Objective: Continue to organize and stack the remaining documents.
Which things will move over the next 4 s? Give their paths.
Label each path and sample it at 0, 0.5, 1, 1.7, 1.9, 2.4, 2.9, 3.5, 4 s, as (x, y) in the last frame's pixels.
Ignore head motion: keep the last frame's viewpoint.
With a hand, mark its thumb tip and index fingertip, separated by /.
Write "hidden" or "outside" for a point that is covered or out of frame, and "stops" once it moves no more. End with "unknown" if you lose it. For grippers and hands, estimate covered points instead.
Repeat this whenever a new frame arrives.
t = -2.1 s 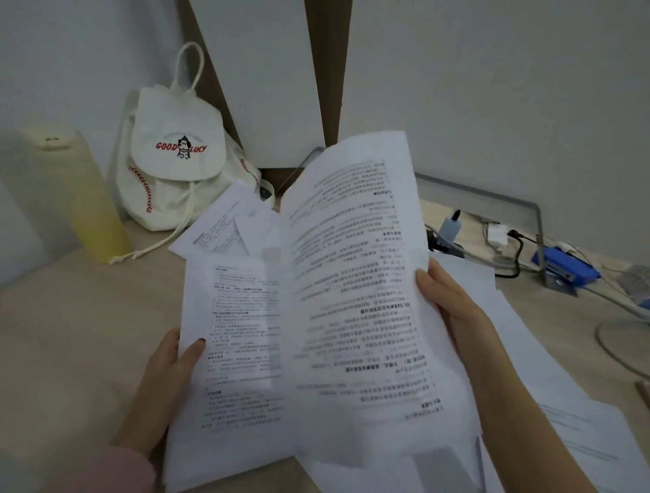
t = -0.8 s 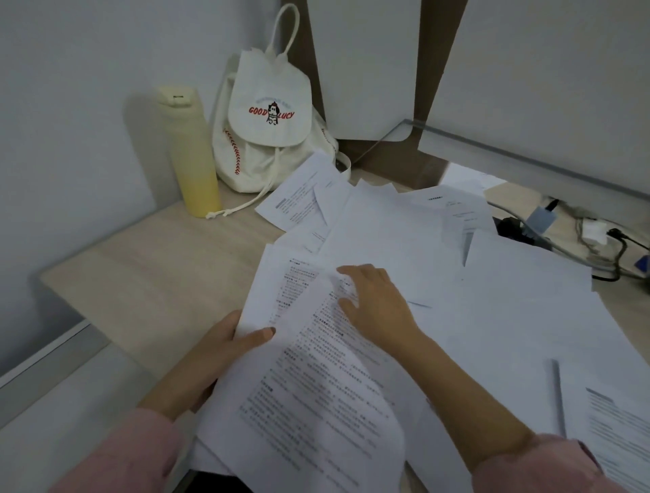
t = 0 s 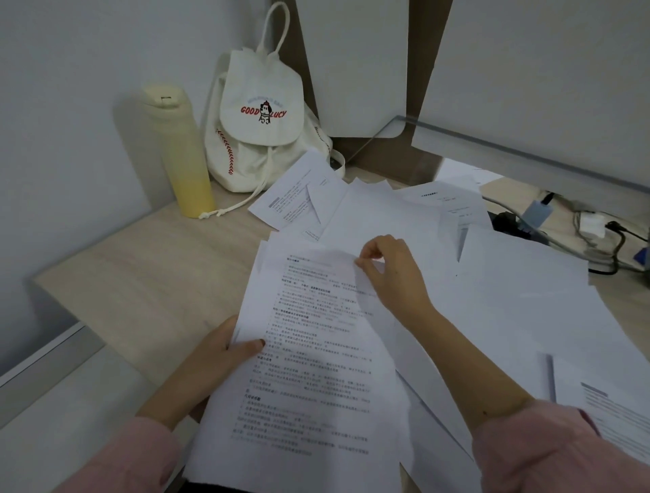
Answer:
stack of printed papers: (310, 366) (284, 341) (278, 353) (278, 351) (275, 356) stops
printed text sheet: (310, 366) (284, 341) (280, 353) (280, 351) (277, 356) stops
math worksheet pages: (472, 361) (472, 361) (377, 293) (408, 283) (396, 324) (387, 320) (477, 257) (439, 335) (423, 311)
left hand: (268, 336)/(270, 315) (227, 323)/(234, 315) (213, 334)/(222, 322) (216, 337)/(224, 328) (217, 337)/(224, 325) (218, 336)/(222, 329) (219, 334)/(223, 333) (220, 337)/(224, 329) (219, 333)/(230, 325)
right hand: (358, 255)/(362, 252) (402, 378)/(421, 328) (453, 340)/(455, 361) (512, 310)/(496, 297) (489, 330)/(487, 317) (444, 347)/(484, 335) (542, 305)/(553, 309) (495, 391)/(503, 393) (495, 362)/(479, 342)

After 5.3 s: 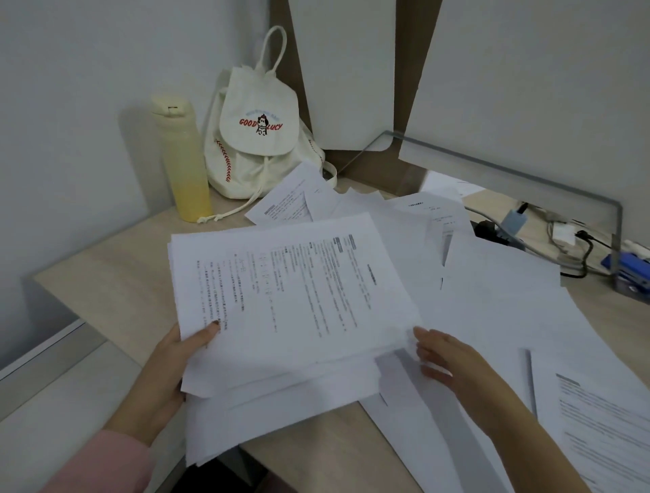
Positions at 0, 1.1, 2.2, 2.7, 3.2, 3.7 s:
stack of printed papers: (269, 401) (292, 360) (285, 342) (285, 338) (278, 343) (274, 372)
math worksheet pages: (295, 305) (325, 345) (287, 342) (287, 338) (280, 343) (276, 372)
densely printed pages: (376, 213) (376, 213) (376, 213) (375, 222) (437, 180) (378, 307)
left hand: (220, 322)/(221, 298) (259, 310)/(266, 310) (230, 316)/(227, 307) (228, 317)/(227, 308) (229, 320)/(227, 306) (225, 307)/(235, 311)
right hand: (408, 333)/(415, 328) (372, 264)/(369, 273) (367, 295)/(379, 256) (393, 272)/(386, 259) (467, 231)/(462, 210) (430, 340)/(420, 335)

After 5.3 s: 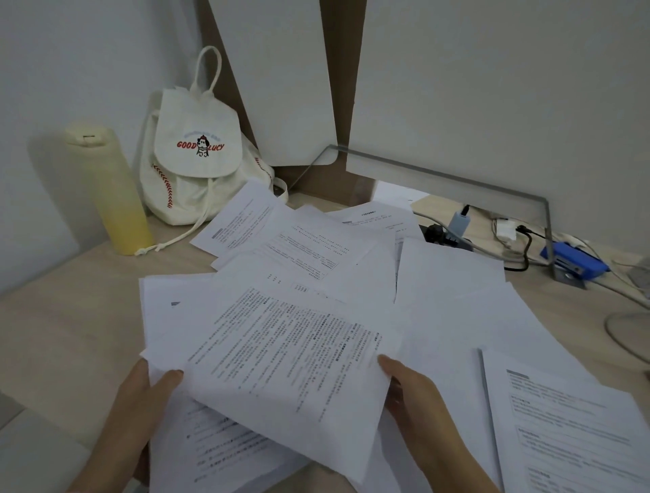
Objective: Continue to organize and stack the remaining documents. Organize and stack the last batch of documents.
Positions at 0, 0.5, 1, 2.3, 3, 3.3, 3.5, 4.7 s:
stack of printed papers: (218, 427) (230, 426) (220, 414) (283, 378) (383, 304) (380, 316) (408, 317) (515, 389)
math worksheet pages: (218, 427) (229, 426) (215, 411) hidden hidden hidden hidden hidden
densely printed pages: (289, 356) (310, 352) (329, 351) (267, 381) (390, 331) (399, 342) (444, 349) outside
left hand: (179, 366)/(176, 343) (173, 345)/(182, 345) (163, 354)/(184, 368) (218, 351)/(214, 324) (327, 340)/(314, 304) (322, 364)/(323, 324) (358, 353)/(357, 324) (511, 461)/(489, 392)
right hand: (376, 363)/(361, 364) (392, 349)/(384, 337) (352, 265)/(353, 268) (325, 341)/(333, 332) (456, 358)/(446, 328) (463, 389)/(452, 354) (518, 396)/(500, 373) outside

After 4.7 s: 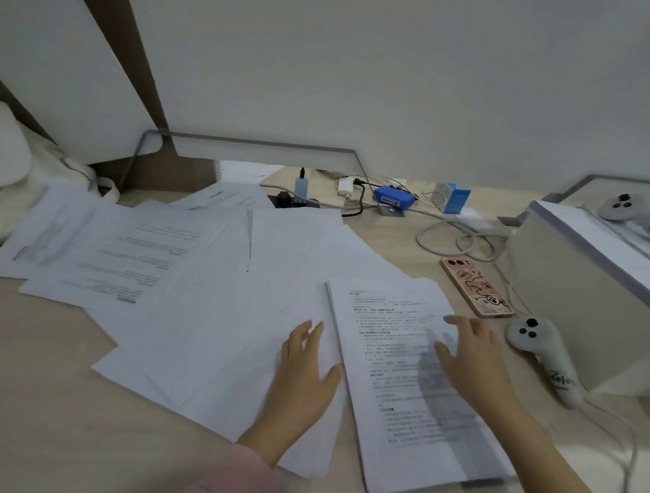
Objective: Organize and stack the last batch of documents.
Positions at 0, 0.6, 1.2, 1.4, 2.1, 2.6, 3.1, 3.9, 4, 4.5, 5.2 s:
printed sheet with bold headings: (188, 320) (176, 316) (79, 256) (68, 316) (23, 408) outside outside outside outside outside outside
sheet with boxed text: (132, 259) (132, 259) (132, 259) (132, 259) (132, 259) (158, 260) (128, 279) (95, 375) (86, 374) (66, 389) outside
left hand: (339, 352)/(320, 308) (182, 423)/(177, 393) outside outside outside outside outside outside outside outside outside
right hand: (436, 341)/(447, 317) (240, 361)/(227, 319) (196, 289)/(227, 253) (170, 290)/(193, 262) (122, 299)/(137, 275) (106, 322)/(110, 297) (81, 317)/(43, 304) (163, 316)/(176, 295) (168, 315)/(186, 296) (151, 340)/(169, 344) (67, 367)/(91, 382)

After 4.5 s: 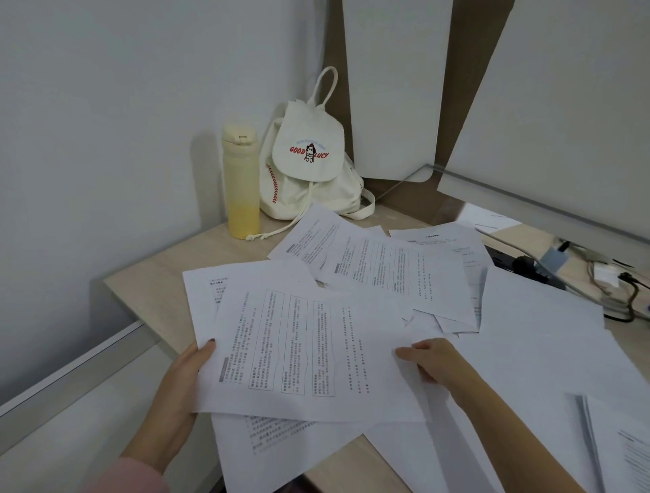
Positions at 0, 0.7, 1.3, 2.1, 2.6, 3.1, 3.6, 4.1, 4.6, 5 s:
printed sheet with bold headings: (274, 427) (256, 444) (263, 421) (256, 430) (248, 440) (251, 399) (256, 368) (249, 374) (292, 392) (306, 393)
sheet with boxed text: (305, 346) (261, 347) (260, 344) (228, 292) (210, 284) (220, 272) (210, 260) (192, 269) hidden hidden
pages with boxed text: (376, 264) (376, 264) (375, 267) (318, 360) (280, 363) (297, 345) (284, 353) (279, 364) (313, 382) (336, 389)
printed text sheet: hidden hidden hidden hidden (488, 432) (488, 432) (488, 432) (505, 396) (495, 328) (519, 335)
left hand: (218, 339)/(234, 330) (230, 345)/(226, 319) (222, 344)/(217, 321) (214, 314)/(227, 310) (214, 333)/(220, 327) (244, 347)/(243, 326) (228, 348)/(226, 323) (214, 364)/(220, 339) (255, 367)/(260, 340) (270, 366)/(272, 344)
right hand: (394, 354)/(409, 368) (352, 349)/(362, 371) (378, 296)/(383, 282) (307, 434)/(287, 402) (421, 350)/(399, 331) (254, 410)/(253, 374) (410, 480)/(414, 396) (521, 394)/(515, 405) (619, 309)/(606, 306) (589, 300)/(560, 299)

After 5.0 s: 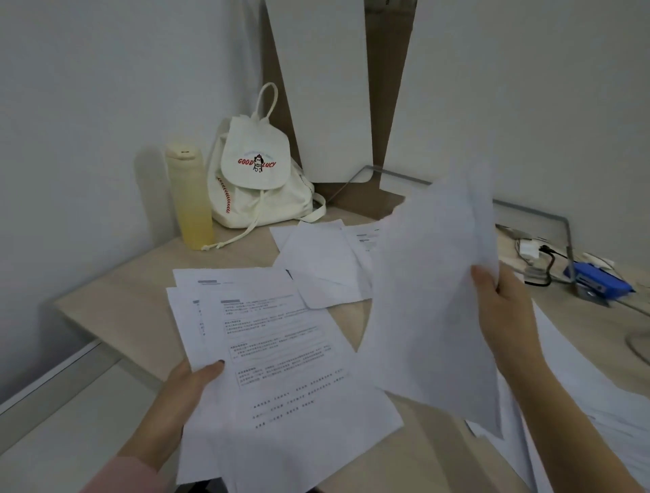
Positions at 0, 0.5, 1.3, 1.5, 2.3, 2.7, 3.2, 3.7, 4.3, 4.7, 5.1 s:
printed sheet with bold headings: (264, 381) (234, 404) (244, 410) (244, 409) (237, 414) (233, 411) (242, 390) (241, 384) (277, 385) (285, 382) (281, 375)
pages with boxed text: (289, 371) (259, 412) (264, 434) (263, 434) (261, 438) (262, 439) (241, 340) (226, 322) hidden hidden hidden
printed text sheet: (437, 300) (318, 343) (411, 309) (408, 321) (335, 370) (344, 379) (365, 346) (302, 367) (287, 370) stops
printed sheet with logo: hidden hidden (302, 363) (297, 363) (241, 350) (237, 349) (335, 423) (362, 355) (375, 399) (370, 376) (370, 398)
left hand: (226, 360)/(228, 341) (227, 346)/(230, 340) (229, 357)/(230, 348) (227, 357)/(228, 346) (228, 355)/(228, 345) (225, 351)/(228, 342) (220, 342)/(228, 341) (227, 321)/(239, 335) (244, 360)/(246, 345) (241, 363)/(241, 346) (239, 366)/(236, 338)
right hand: (479, 262)/(462, 265) (262, 358)/(252, 338) (456, 272)/(440, 274) (454, 285)/(439, 285) (365, 313)/(367, 322) (355, 330)/(364, 321) (362, 270)/(359, 267) (277, 331)/(259, 312) (350, 344)/(331, 333) (373, 346)/(380, 332) (339, 339)/(352, 315)

